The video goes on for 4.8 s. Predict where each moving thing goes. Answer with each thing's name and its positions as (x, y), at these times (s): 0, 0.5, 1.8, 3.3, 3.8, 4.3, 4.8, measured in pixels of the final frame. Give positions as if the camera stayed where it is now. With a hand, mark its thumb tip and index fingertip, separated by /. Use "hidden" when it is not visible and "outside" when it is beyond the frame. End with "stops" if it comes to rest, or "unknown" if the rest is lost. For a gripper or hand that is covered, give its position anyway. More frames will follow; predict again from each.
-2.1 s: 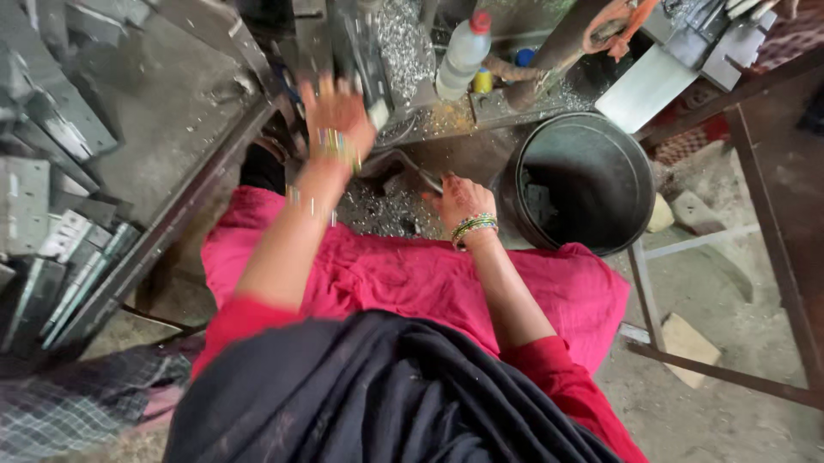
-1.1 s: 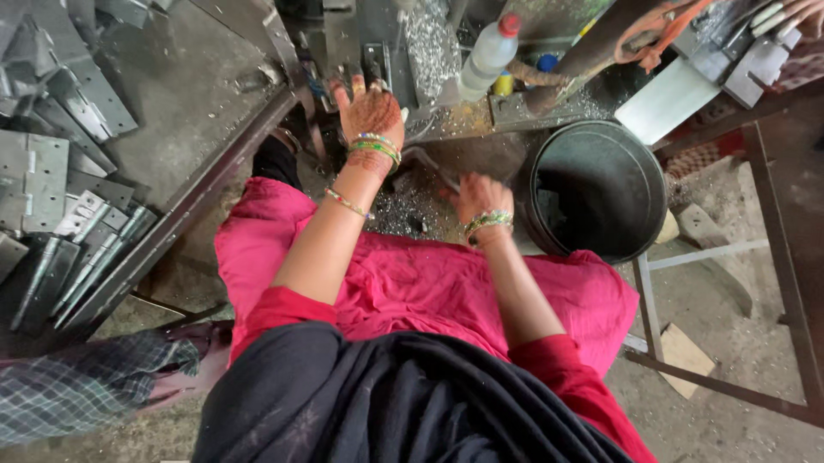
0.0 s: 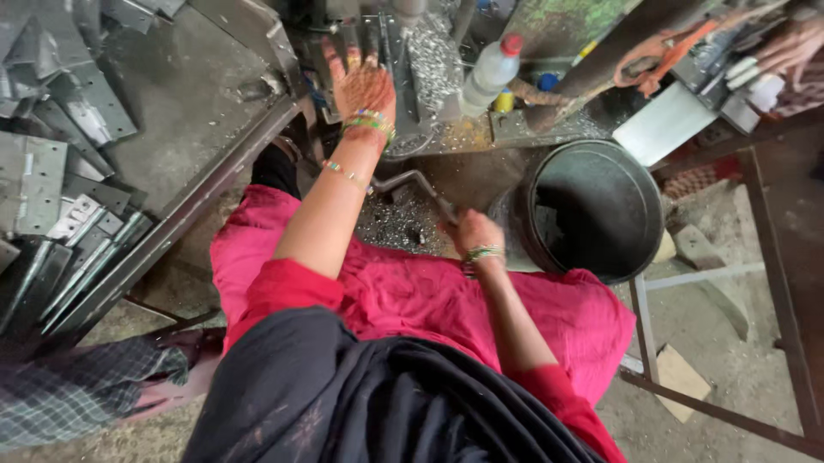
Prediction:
bent metal lever handle: (425, 185) (433, 179) (431, 169) (427, 178) (430, 184) (433, 175) (427, 175)
steel butt hinge: (375, 46) (372, 22) hidden hidden hidden hidden hidden
steel butt hinge: hidden hidden (385, 89) (383, 38) (385, 25) (398, 99) (388, 75)
left hand: (377, 73)/(373, 58) (368, 61)/(360, 51) (357, 102)/(355, 73) (390, 82)/(382, 77) (385, 58)/(378, 55) (412, 155)/(392, 126) (411, 89)/(397, 83)
right hand: (441, 219)/(459, 219) (450, 215)/(465, 216) (449, 206)/(465, 196) (438, 207)/(459, 208) (444, 219)/(461, 214) (443, 206)/(464, 194) (444, 209)/(462, 199)

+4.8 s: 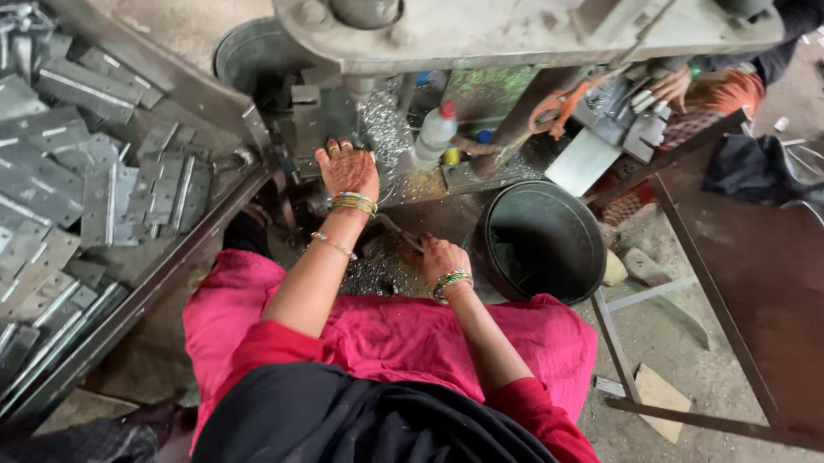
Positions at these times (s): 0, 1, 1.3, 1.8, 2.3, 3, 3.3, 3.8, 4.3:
steel butt hinge: (349, 145) (347, 146) (351, 152) (347, 143) (342, 117) (327, 122) hidden hidden hidden
steel butt hinge: (160, 186) (160, 186) (160, 186) (160, 186) (160, 186) (160, 186) (160, 186) (167, 182) (143, 166)
left hand: (370, 154)/(357, 151) (359, 169)/(345, 160) (357, 179)/(346, 174) (355, 179)/(346, 176) (355, 157)/(347, 156) (350, 144)/(343, 138) (280, 164)/(269, 152) (199, 194)/(155, 180) (191, 176)/(166, 157)
right hand: (412, 255)/(427, 244) (418, 271)/(435, 268) (420, 263)/(439, 259) (416, 267)/(433, 264) (411, 270)/(427, 267) (412, 268)/(427, 257) (413, 258)/(430, 246) (417, 255)/(434, 247) (422, 256)/(439, 248)

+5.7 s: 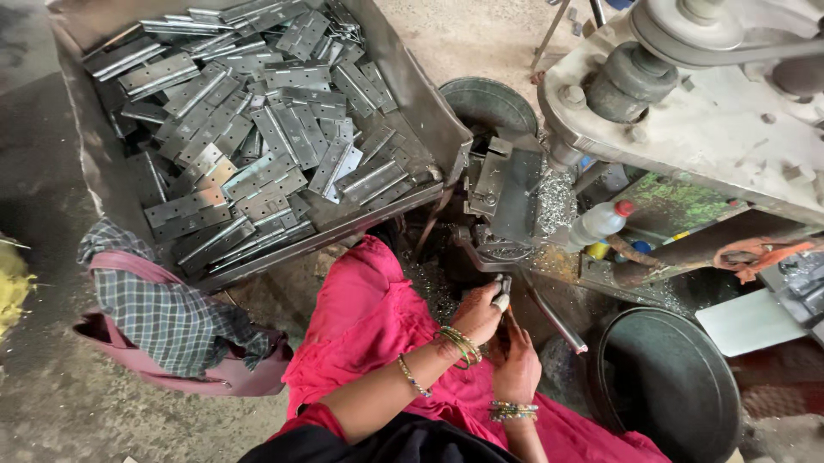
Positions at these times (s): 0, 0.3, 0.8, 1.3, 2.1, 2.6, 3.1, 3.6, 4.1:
bent metal lever handle: (534, 296) (534, 296) (534, 296) (534, 296) (534, 296) (503, 289) (510, 292) (497, 297) (493, 301)
steel butt hinge: (500, 306) (494, 315) (498, 313) (393, 292) (404, 299) (441, 305) (507, 219) (499, 212) (497, 203)
left hand: (511, 298)/(505, 286) (499, 301)/(494, 287) (486, 344)/(497, 319) (376, 293)/(381, 287) (385, 297)/(393, 292) (434, 292)/(439, 293) (494, 259)/(512, 241) (500, 248)/(491, 223) (493, 229)/(490, 208)
right hand: (496, 338)/(510, 310) (492, 340)/(502, 319) (527, 327)/(519, 314) (500, 396)/(522, 399) (503, 361)/(515, 359) (516, 328)/(530, 321) (517, 332)/(529, 329) (511, 339)/(521, 336) (507, 346)/(517, 338)

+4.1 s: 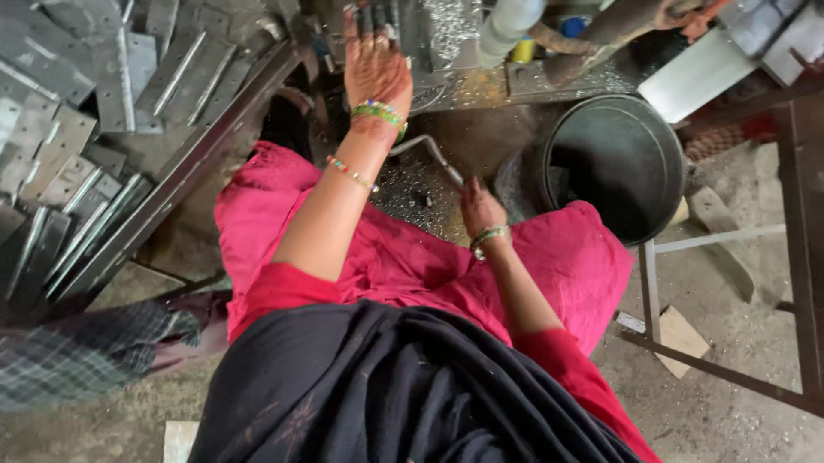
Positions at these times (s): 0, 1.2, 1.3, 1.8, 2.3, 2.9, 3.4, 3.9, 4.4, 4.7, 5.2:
bent metal lever handle: (434, 149) (439, 142) (454, 138) (441, 141) (445, 141) (447, 136) (447, 136) (444, 146) (437, 159) (441, 138) (438, 136)
steel butt hinge: (393, 18) hidden hidden outside (363, 50) (412, 43) (411, 14) outside outside stops
steel butt hinge: (178, 75) (178, 75) (178, 75) (178, 75) (178, 75) (178, 75) (178, 75) (178, 75) (178, 75) (178, 75) (189, 63)
left hand: (402, 58)/(389, 29) (376, 32)/(366, 10) (392, 58)/(376, 28) (344, 26)/(334, 10) (362, 94)/(351, 86) (432, 92)/(405, 61) (406, 57)/(395, 46) (414, 32)/(405, 18) (396, 15)/outside (311, 51)/(289, 24) (203, 73)/(172, 52)
right hand: (466, 189)/(475, 176) (464, 175)/(468, 173) (464, 157)/(465, 166) (458, 159)/(452, 172) (460, 166)/(463, 163) (469, 175)/(481, 171) (464, 186)/(479, 179) (457, 183)/(474, 181) (459, 193)/(471, 187) (469, 180)/(488, 172) (466, 167)/(487, 157)

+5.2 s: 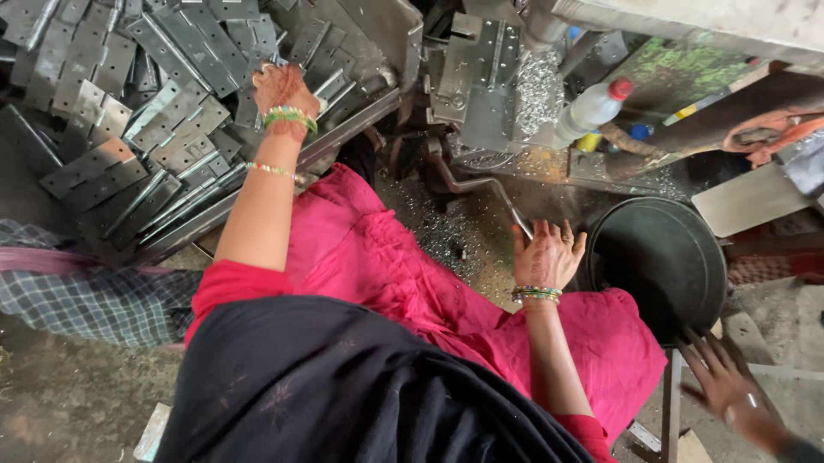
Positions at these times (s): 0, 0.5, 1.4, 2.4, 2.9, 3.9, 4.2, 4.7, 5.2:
steel butt hinge: (309, 87) (487, 106) (498, 77) (503, 70) (507, 62) (510, 122) (502, 106) (495, 113) (498, 101)
left hand: (310, 98)/(292, 76) (490, 129)/(477, 118) (488, 119)/(481, 115) (488, 101)/(483, 97) (493, 91)/(489, 86) (493, 142)/(484, 128) (500, 131)/(489, 123) (498, 149)/(484, 131) (500, 140)/(482, 120)
right hand: (518, 227)/(539, 223) (519, 233)/(537, 221) (507, 240)/(525, 234) (499, 241)/(513, 242) (520, 241)/(533, 240) (531, 234)/(544, 232) (520, 228)/(542, 226) stops

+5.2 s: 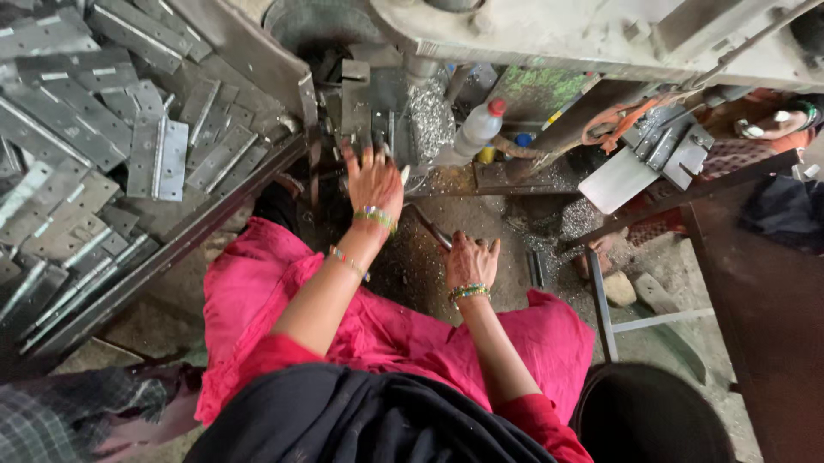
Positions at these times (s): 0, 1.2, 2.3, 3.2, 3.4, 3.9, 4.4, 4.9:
steel butt hinge: (391, 135) (391, 129) (392, 138) (388, 115) (390, 102) (388, 95) stops
steel butt hinge: (229, 163) (229, 163) (229, 163) (229, 163) (229, 163) (229, 163) (236, 154) (390, 143)
left hand: (404, 169)/(385, 154) (395, 167)/(381, 161) (390, 170)/(378, 163) (385, 145)/(379, 143) (384, 136)/(377, 131) (379, 126)/(372, 121) (217, 156)/(207, 147) (377, 155)/(377, 128)
right hand: (440, 246)/(458, 241) (437, 260)/(453, 250) (441, 263)/(452, 259) (427, 261)/(442, 263) (428, 263)/(442, 262) (437, 266)/(443, 263) (436, 259)/(452, 258) (434, 260)/(449, 258)

